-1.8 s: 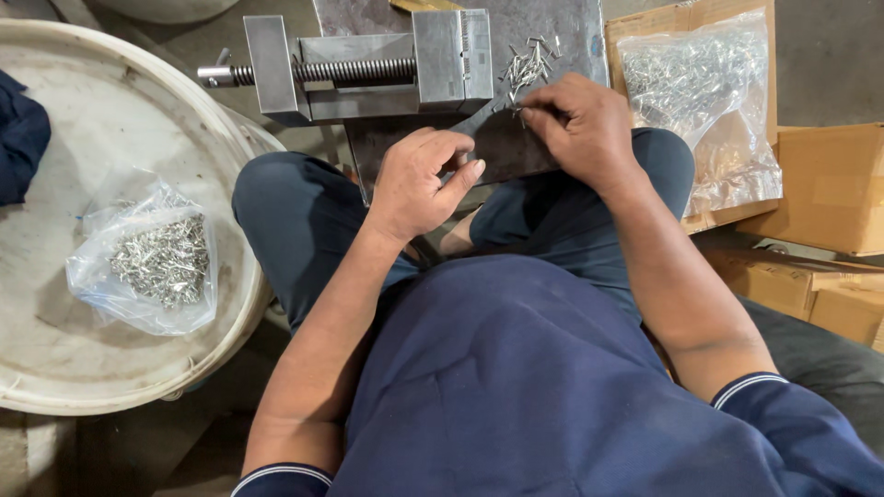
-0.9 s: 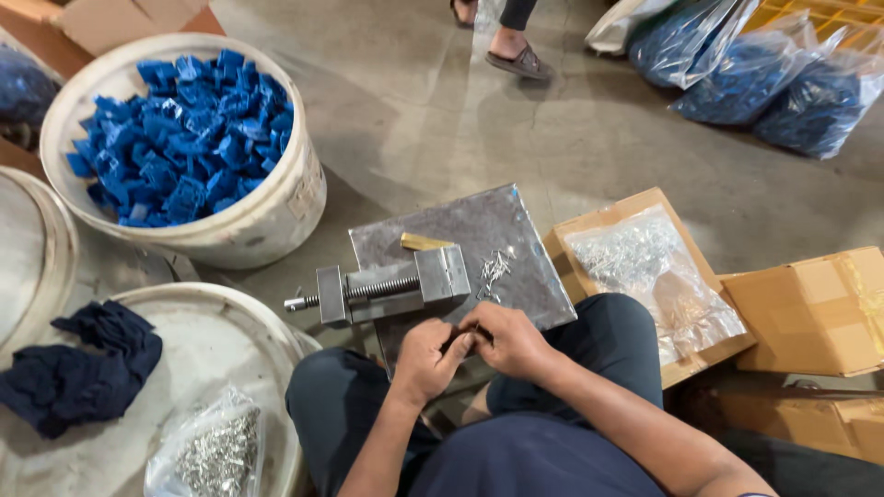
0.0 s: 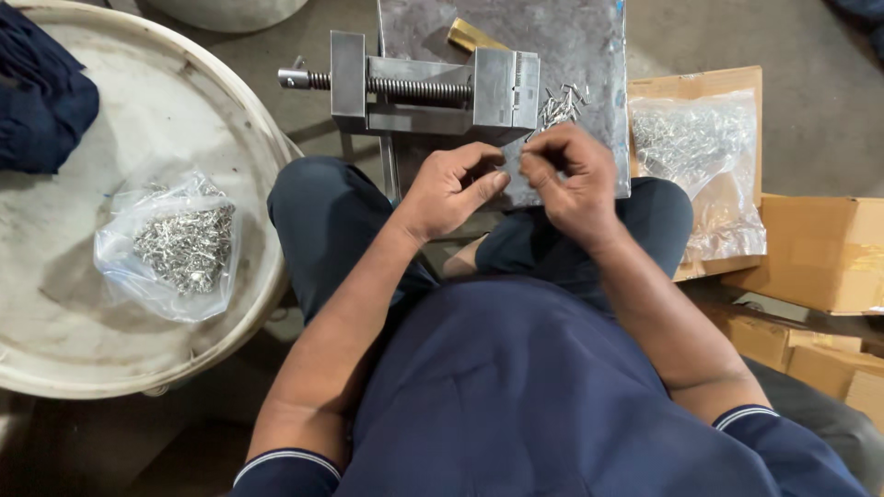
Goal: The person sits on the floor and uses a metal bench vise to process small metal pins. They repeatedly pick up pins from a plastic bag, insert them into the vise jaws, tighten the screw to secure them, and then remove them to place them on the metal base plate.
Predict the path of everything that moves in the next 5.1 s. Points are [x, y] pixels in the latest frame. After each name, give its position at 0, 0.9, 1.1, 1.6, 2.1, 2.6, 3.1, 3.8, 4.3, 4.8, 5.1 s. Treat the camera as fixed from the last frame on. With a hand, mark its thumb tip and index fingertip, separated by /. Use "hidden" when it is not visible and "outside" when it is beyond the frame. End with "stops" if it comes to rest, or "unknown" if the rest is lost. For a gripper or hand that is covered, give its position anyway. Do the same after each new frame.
small silver metal pin: hidden hidden hidden hidden hidden [503, 193] [507, 196] [520, 120] [522, 111] hidden hidden
left hand: [502, 179]/[501, 168] [502, 185]/[499, 163] [504, 184]/[499, 166] [500, 191]/[495, 176] [503, 203]/[501, 181] [504, 207]/[493, 206] [506, 209]/[497, 207] [508, 190]/[504, 169] stops
right hand: [524, 157]/[529, 152] [559, 136]/[560, 127] [544, 166]/[546, 151] [523, 189]/[530, 180] [521, 192]/[526, 185] [512, 195]/[508, 191] [517, 203]/[520, 193] [532, 120]/[536, 115] [531, 114]/[536, 108] [560, 133]/[560, 120] [572, 166]/[576, 154]

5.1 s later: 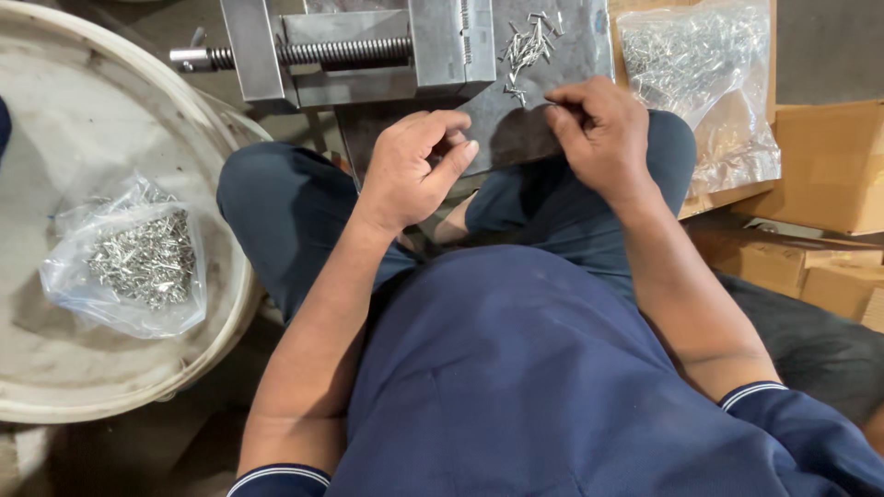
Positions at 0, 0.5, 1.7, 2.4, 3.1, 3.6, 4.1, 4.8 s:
small silver metal pin: [515, 92] [513, 95] [476, 59] hidden hidden hidden hidden hidden
small silver metal pin: hidden hidden hidden hidden [507, 89] [514, 97] [496, 108] [491, 110]
left hand: [471, 149]/[466, 126] [472, 152]/[468, 131] [475, 148]/[467, 127] [474, 148]/[466, 129] [476, 149]/[469, 130] [480, 145]/[470, 124] [490, 125]/[486, 116] [481, 128]/[484, 112]
right hand: [551, 108]/[554, 93] [526, 105]/[531, 90] [488, 62]/[492, 53] [525, 65]/[525, 54] [515, 96]/[519, 86] [523, 90]/[530, 85] [506, 107]/[512, 101] [504, 115]/[507, 110]

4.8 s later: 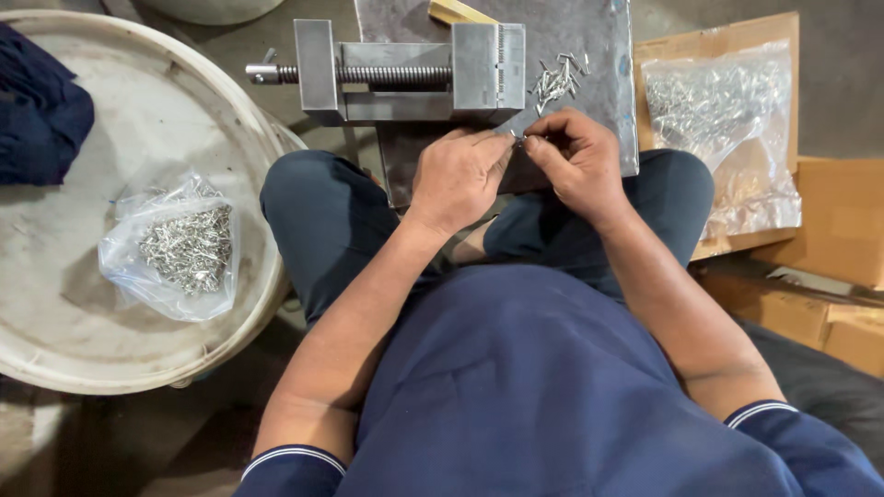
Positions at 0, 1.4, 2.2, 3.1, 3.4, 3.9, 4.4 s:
small silver metal pin: hidden hidden [500, 151] [508, 84] [502, 85] hidden hidden
left hand: [508, 153]/[512, 138] [495, 141]/[487, 129] [498, 165]/[500, 158] [511, 152]/[506, 121] [510, 151]/[504, 117] [509, 155]/[502, 128] [512, 156]/[507, 127]
right hand: [530, 142]/[533, 137] [534, 136]/[537, 118] [509, 155]/[510, 150] [520, 84]/[524, 76] [515, 86]/[516, 75] [570, 125]/[573, 114] [540, 132]/[545, 126]

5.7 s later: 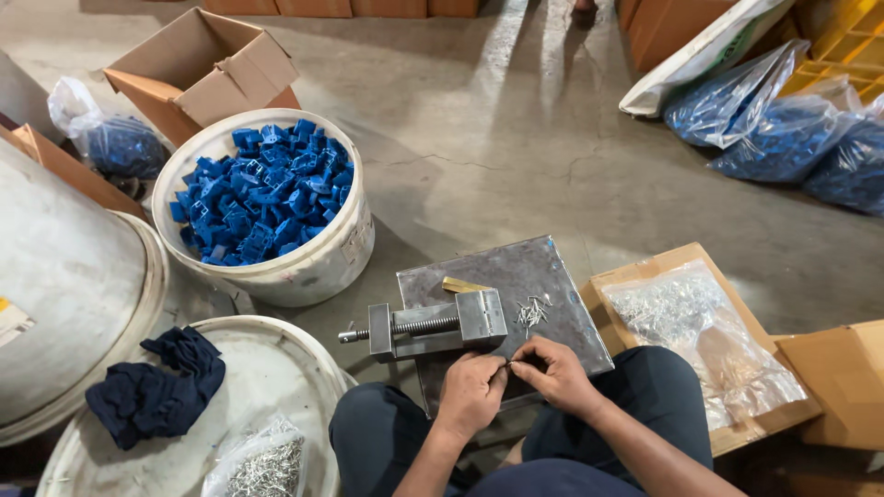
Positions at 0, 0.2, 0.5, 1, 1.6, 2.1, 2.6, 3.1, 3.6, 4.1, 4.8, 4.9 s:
small silver metal pin: [507, 363] [506, 360] [504, 361] [506, 364] [507, 362] [501, 336] [494, 308] [495, 308] [492, 312] hidden hidden hidden
small silver metal pin: hidden hidden hidden hidden hidden hidden hidden hidden hidden [531, 318] [516, 336] [513, 339]
left hand: [506, 372]/[505, 366] [505, 371]/[503, 364] [506, 372]/[503, 363] [507, 373]/[510, 362] [505, 371]/[507, 365] [507, 355]/[501, 333] [509, 356]/[498, 332] [508, 354]/[498, 331] [509, 353]/[498, 329] [510, 356]/[501, 339] [510, 364]/[503, 349] [510, 366]/[502, 351]
right hand: [516, 368]/[518, 362] [512, 366]/[514, 360] [512, 367]/[513, 360] [513, 368]/[514, 360] [515, 363]/[516, 356] [522, 336]/[527, 331] [499, 307]/[503, 304] [500, 307]/[504, 303] [497, 310]/[496, 304] [552, 323]/[552, 316] [530, 331]/[532, 318] [526, 337]/[526, 325]

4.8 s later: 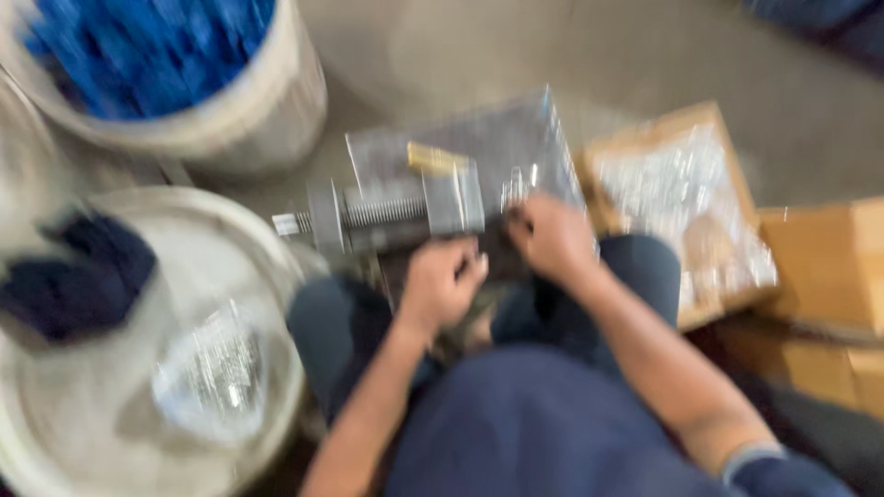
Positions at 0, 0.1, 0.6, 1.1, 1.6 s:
small silver metal pin: [492, 229] [489, 232] [476, 247] [466, 252] [465, 254]
left hand: [484, 264]/[477, 246] [484, 267]/[476, 249] [484, 269]/[479, 253] [479, 272]/[474, 266] [469, 268]/[467, 265]
right hand: [509, 223]/[512, 209] [504, 230]/[505, 216] [482, 247]/[486, 239] [471, 256]/[475, 250] [468, 258]/[473, 251]

